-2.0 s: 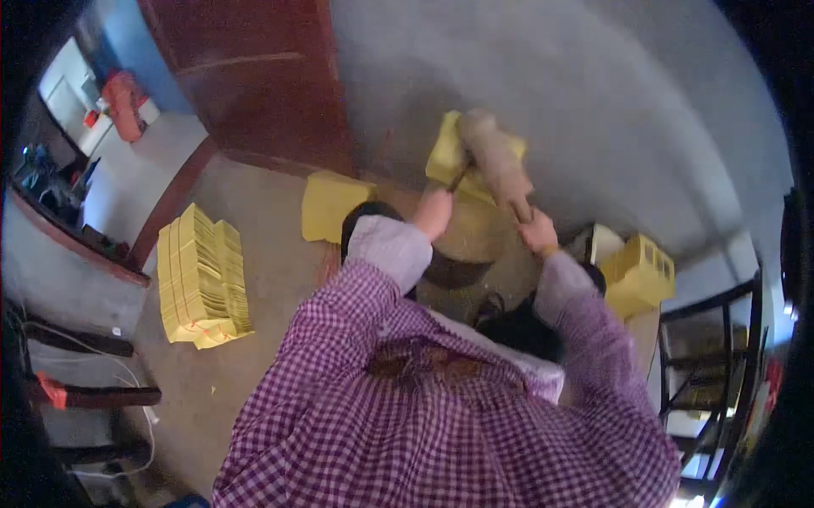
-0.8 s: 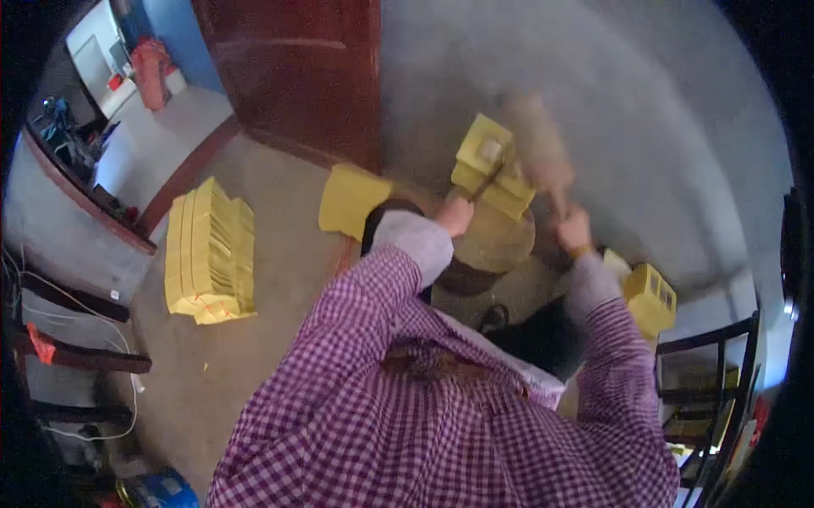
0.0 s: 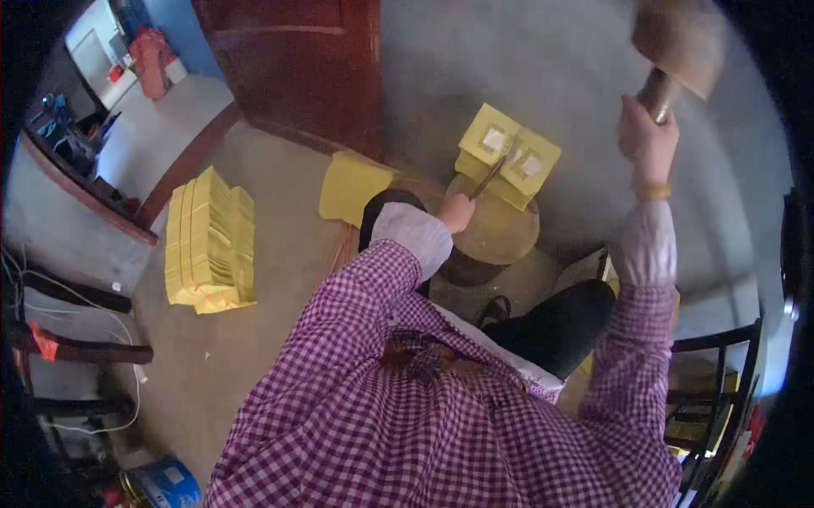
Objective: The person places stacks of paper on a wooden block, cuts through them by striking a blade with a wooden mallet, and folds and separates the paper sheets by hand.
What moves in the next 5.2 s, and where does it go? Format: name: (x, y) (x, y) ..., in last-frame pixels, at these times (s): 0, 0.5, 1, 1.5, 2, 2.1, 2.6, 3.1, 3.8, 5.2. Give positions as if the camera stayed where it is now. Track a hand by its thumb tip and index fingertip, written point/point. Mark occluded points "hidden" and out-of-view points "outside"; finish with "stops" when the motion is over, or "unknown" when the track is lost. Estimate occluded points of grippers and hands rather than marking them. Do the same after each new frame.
wooden mallet: (674, 51) (616, 56) (548, 127) (516, 164) (526, 166) (537, 154) (475, 220) (447, 214) (518, 290) (477, 289)
metal cleaver blade: (490, 175) (489, 179) (482, 188) (480, 192) (473, 201) (473, 202) (445, 231) (483, 190) (485, 192) (489, 225)
left hand: (474, 208)/(464, 214) (474, 203)/(463, 213) (474, 211)/(464, 217) (472, 212)/(462, 211) (446, 249)/(447, 239) (445, 252)/(448, 239) (441, 255)/(444, 242) (442, 253)/(447, 246) (467, 212)/(465, 212) (456, 219)/(471, 205)
right hand: (628, 97)/(634, 108) (604, 143)/(602, 152) (552, 208)/(555, 212) (531, 236)/(533, 228) (526, 246)/(527, 245) (530, 247)/(531, 246) (486, 302)/(489, 294) (472, 290)/(480, 281) (562, 349)/(577, 332) (548, 178)/(567, 169)

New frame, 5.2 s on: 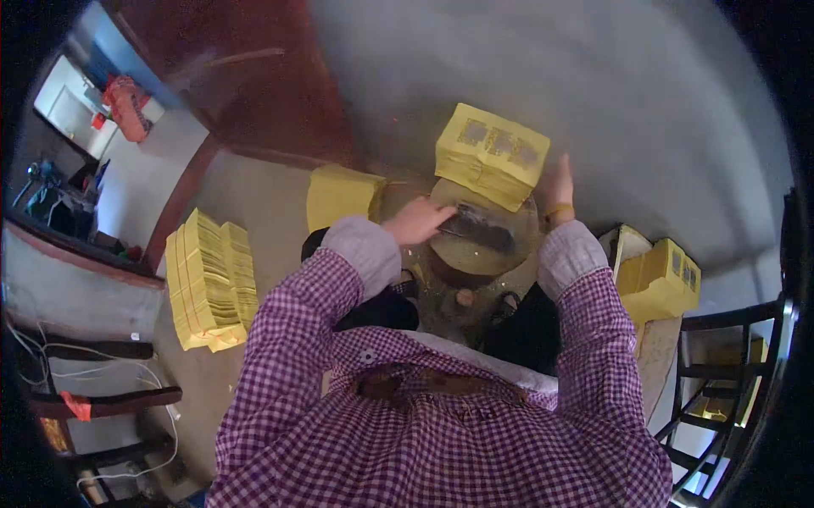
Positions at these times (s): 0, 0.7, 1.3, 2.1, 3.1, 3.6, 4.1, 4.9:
stack of yellow paper with foil squares: (491, 155) (494, 149) (492, 143) (488, 363) (479, 378) (479, 365) (481, 378) (472, 384)
left hand: (439, 230)/(453, 213) (480, 144)/(483, 164) (453, 124)/(463, 147) (432, 371)/(432, 292) (442, 282)/(457, 262) (413, 283)/(444, 264) (464, 334)/(474, 302) (485, 337)/(475, 318)
right hand: (539, 163)/(559, 149) (540, 148)/(523, 161) (535, 148)/(517, 154) (535, 414)/(552, 330) (605, 318)/(574, 292) (585, 335)/(544, 311) (618, 308)/(586, 288) (502, 342)/(511, 322)

